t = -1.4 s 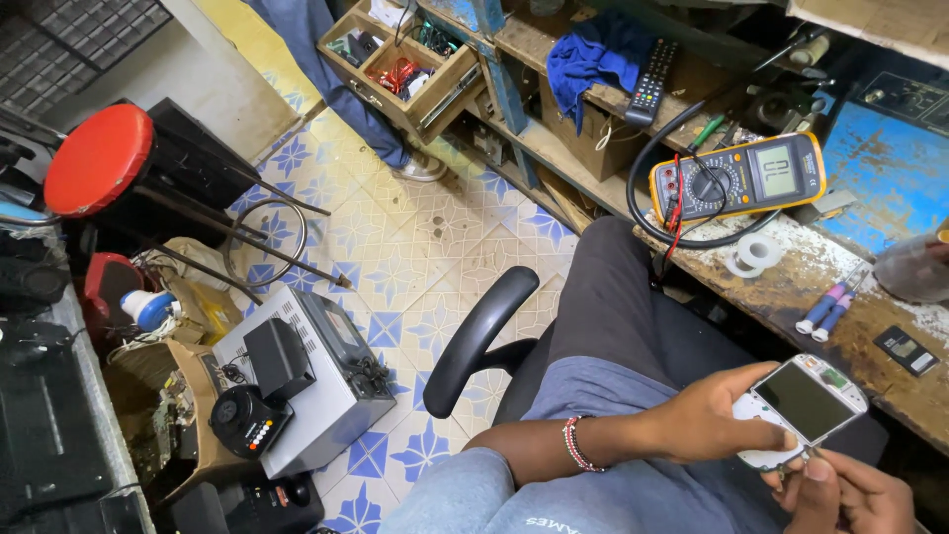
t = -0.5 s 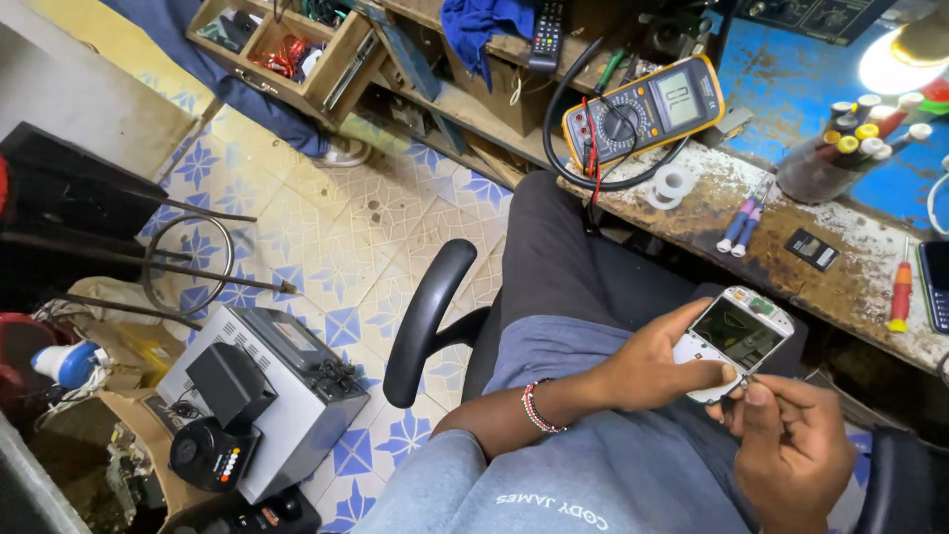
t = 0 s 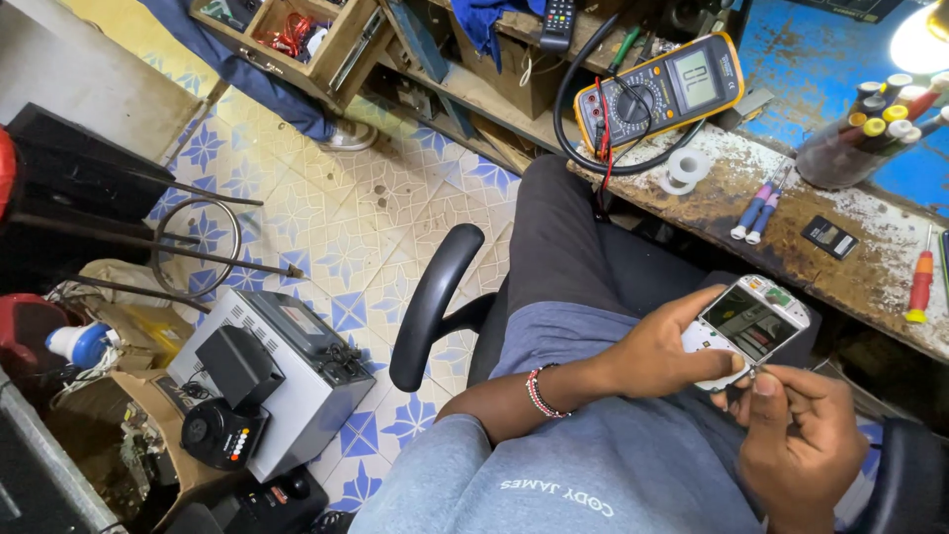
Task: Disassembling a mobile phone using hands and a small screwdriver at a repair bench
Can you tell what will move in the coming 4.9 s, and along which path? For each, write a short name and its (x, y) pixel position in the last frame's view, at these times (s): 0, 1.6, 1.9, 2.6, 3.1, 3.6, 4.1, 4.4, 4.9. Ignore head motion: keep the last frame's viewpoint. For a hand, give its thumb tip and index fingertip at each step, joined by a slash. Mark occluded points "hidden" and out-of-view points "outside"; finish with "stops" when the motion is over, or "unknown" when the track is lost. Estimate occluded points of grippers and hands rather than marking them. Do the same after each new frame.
opened phone body with screen and white keypad board: (744, 331) (740, 315) (745, 318) (751, 347) (746, 362) (753, 366) (760, 372) (756, 377) (757, 380)
thin metal pry tool: (756, 369) (784, 358) (782, 348) (780, 376) (817, 371) (814, 386) (824, 389) stops
left hand: (739, 362)/(750, 325) (733, 349)/(746, 302) (738, 351)/(752, 305) (747, 379)/(769, 328) (739, 392)/(764, 346) (757, 397)/(772, 357) (768, 403)/(772, 366) (757, 403)/(767, 369) (752, 402)/(773, 362)
right hand: (769, 374)/(765, 375) (775, 357)/(777, 360) (774, 350)/(767, 350) (798, 380)/(787, 377) (835, 408)/(831, 385) (832, 409)/(836, 396) (844, 413)/(846, 400) (833, 408)/(841, 403) (837, 410)/(836, 407)

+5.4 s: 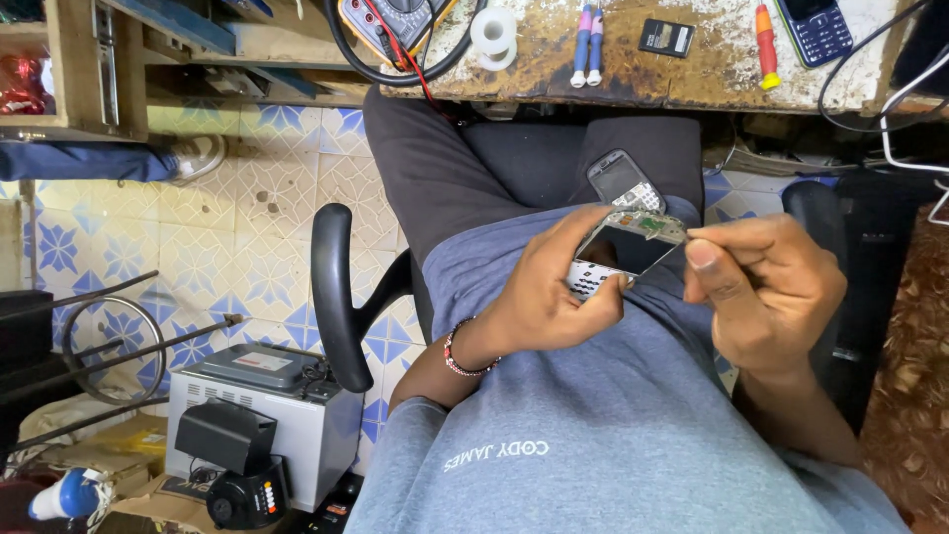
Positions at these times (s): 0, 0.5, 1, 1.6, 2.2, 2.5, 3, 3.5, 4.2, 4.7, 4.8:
opened phone body with screen and white keypad board: (624, 252) (622, 251) (620, 249) (625, 253) (621, 253) (618, 256) (619, 258) (625, 251) (596, 217) (597, 237) (598, 237)
thin metal pry tool: (688, 236) (685, 235) (688, 235) (696, 234) (683, 235) (680, 239) (682, 240) (690, 233) (649, 274) (642, 270) (638, 272)
left hand: (619, 278)/(629, 218) (623, 285)/(635, 230) (614, 281)/(630, 227) (617, 280)/(629, 224) (598, 279)/(626, 218) (604, 287)/(629, 232) (604, 292)/(629, 239) (610, 279)/(630, 217) (614, 254)/(609, 189) (619, 276)/(612, 210) (621, 276)/(615, 211)
right hand: (697, 242)/(698, 237) (695, 247)/(698, 236) (700, 245)/(703, 233) (720, 246)/(722, 230) (701, 225)/(691, 224) (694, 239)/(688, 229) (702, 246)/(697, 234) (708, 233)/(707, 227) (712, 262)/(714, 241) (657, 287)/(660, 262) (657, 287)/(661, 262)

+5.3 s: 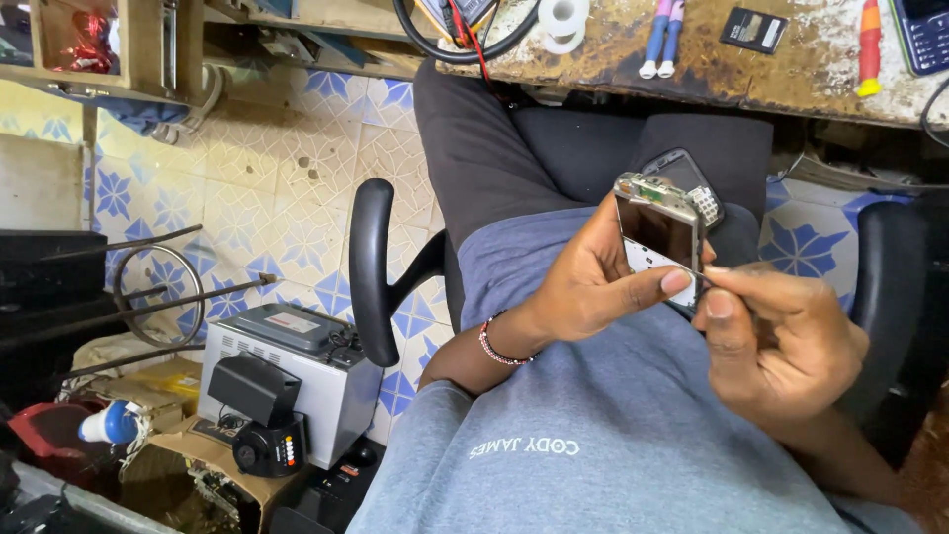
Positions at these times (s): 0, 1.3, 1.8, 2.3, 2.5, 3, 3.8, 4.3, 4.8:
opened phone body with screen and white keypad board: (660, 237) (664, 235) (664, 241) (663, 245) (665, 245) (673, 259) (674, 265) (675, 262) (669, 248)
thin metal pry tool: (701, 276) (704, 268) (699, 276) (694, 283) (694, 286) (709, 310) (724, 289) (720, 282) (739, 265)
left hand: (683, 280)/(684, 208) (678, 281)/(684, 188) (678, 280)/(687, 193) (676, 289)/(687, 198) (678, 290)/(690, 200) (681, 307)/(701, 222) (680, 315)/(700, 237) (686, 314)/(696, 235) (699, 311)/(693, 218)
right hand: (719, 296)/(722, 265) (714, 281)/(730, 262) (706, 289)/(720, 274) (709, 292)/(714, 282) (707, 294)/(713, 285) (694, 317)/(703, 300) (735, 316)/(736, 284) (736, 299)/(750, 276) (745, 284)/(752, 246)

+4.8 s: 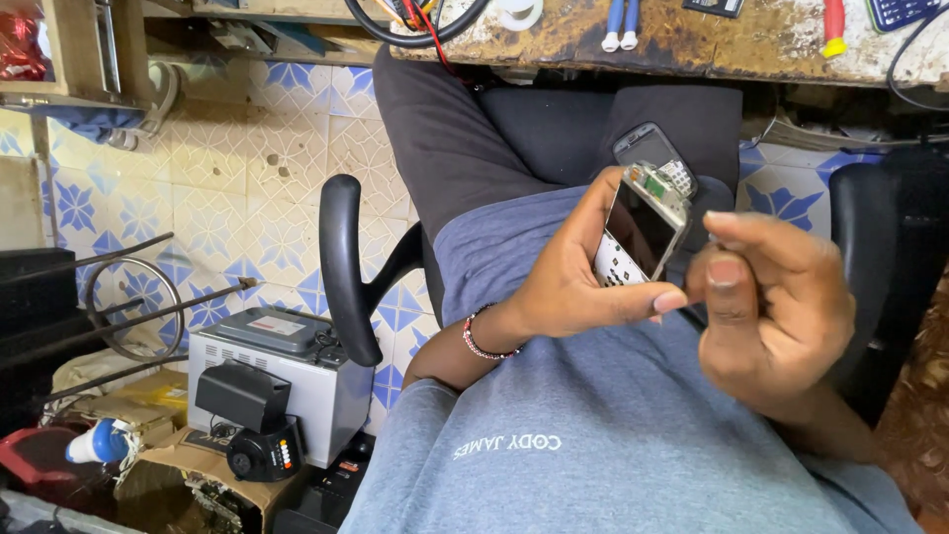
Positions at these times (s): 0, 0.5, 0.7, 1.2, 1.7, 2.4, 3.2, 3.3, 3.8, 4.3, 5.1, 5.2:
opened phone body with screen and white keypad board: (641, 230) (605, 214) (598, 205) (611, 213) (602, 207) (583, 172) (582, 169) (582, 169) (573, 170) (574, 169) (585, 160) (583, 156)
thin metal pry tool: (712, 243) (699, 254) (691, 263) (654, 292) (653, 291) (643, 226) (648, 211) (648, 213) (643, 210) (645, 210) hidden hidden
left hand: (674, 294)/(663, 197) (570, 193)/(693, 162) (559, 174)/(687, 152) (564, 177)/(691, 196) (556, 177)/(700, 174) (611, 195)/(588, 164) (624, 187)/(593, 147) (626, 188)/(595, 153) (630, 190)/(577, 169) (628, 190)/(582, 165) (636, 170)/(584, 148) (632, 168)/(582, 146)
right hand: (719, 262)/(724, 223) (713, 237)/(676, 234) (663, 254)/(647, 223) (669, 280)/(653, 243) (669, 278)/(657, 242) (652, 239)/(641, 203) (661, 217)/(648, 192) (661, 218)/(651, 193) (652, 209)/(646, 191) (658, 206)/(643, 190) (654, 186)/(650, 182) (653, 185)/(647, 176)

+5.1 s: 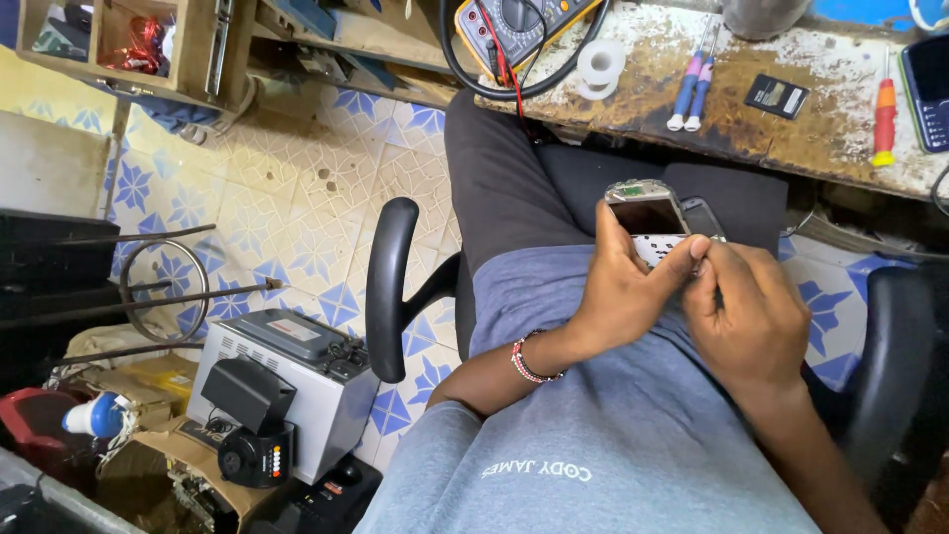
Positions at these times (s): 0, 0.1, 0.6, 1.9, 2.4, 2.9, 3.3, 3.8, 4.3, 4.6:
opened phone body with screen and white keypad board: (649, 223) (648, 219) (648, 214) (641, 199) (637, 199) (638, 197) (639, 205) (635, 209) (632, 195) (624, 173)
thin metal pry tool: hidden hidden hidden hidden (705, 272) (720, 239) (705, 250) (700, 247) (689, 236) (717, 207)
left hand: (698, 239)/(649, 212) (696, 237)/(647, 210) (695, 233)/(647, 208) (693, 217)/(638, 192) (688, 211)/(641, 184) (673, 226)/(642, 192) (679, 231)/(642, 191) (677, 232)/(635, 197) (670, 226)/(635, 188) (653, 193)/(638, 162)
right hand: (711, 256)/(705, 252) (711, 255)/(704, 246) (709, 248)/(701, 245) (694, 233)/(689, 226) (700, 235)/(687, 216) (731, 251)/(746, 238) (720, 249)/(720, 252) (716, 248)/(718, 248) (699, 236)/(698, 234) (730, 201)/(735, 210)

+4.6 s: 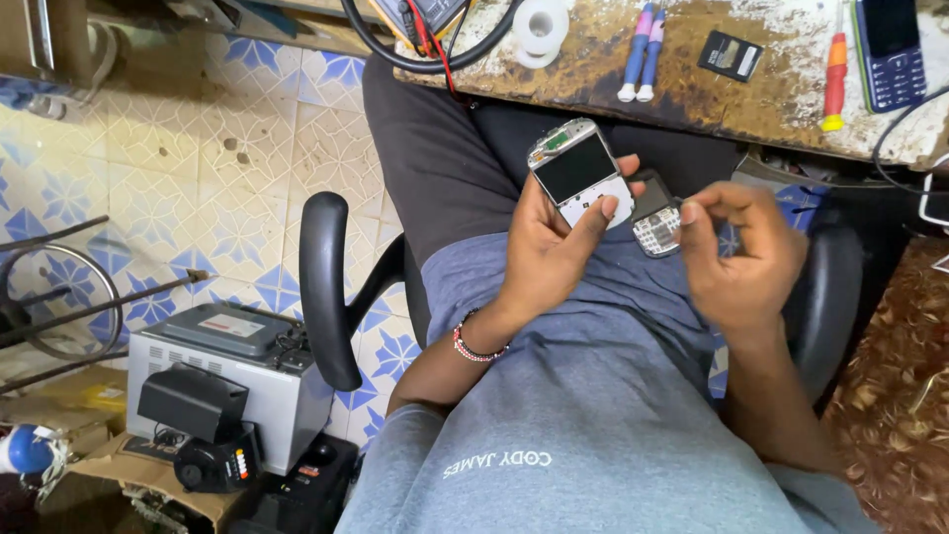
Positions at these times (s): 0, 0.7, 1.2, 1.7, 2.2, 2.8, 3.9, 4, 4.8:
opened phone body with screen and white keypad board: (580, 175) (558, 161) (555, 176) (527, 177) (524, 181) (460, 174) (557, 231) (562, 229) (565, 224)
phone front cover with keypad: (654, 214) (654, 214) (654, 214) (654, 214) (580, 198) (599, 151) (583, 120) stops
red and yellow screwdriver: (835, 79) (835, 79) (840, 74) (629, 161) (582, 196) (653, 165) (623, 332) (614, 338) (624, 338)
thin metal pry tool: (679, 203) (742, 66) hidden hidden hidden hidden hidden hidden hidden
left hand: (614, 200)/(594, 159) (572, 170)/(594, 135) (551, 175)/(596, 143) (471, 158)/(574, 130) (466, 161)/(576, 135) (395, 165)/(506, 119) (502, 181)/(619, 199) (507, 181)/(623, 199) (518, 185)/(624, 186)
right hand: (693, 198)/(697, 206) (732, 79)/(739, 57) (809, 76)/(844, 59) (659, 165)/(653, 136) (571, 208)/(591, 177) (622, 167)/(624, 166) (631, 365)/(641, 362) (625, 372)/(633, 367) (629, 371)/(647, 364)

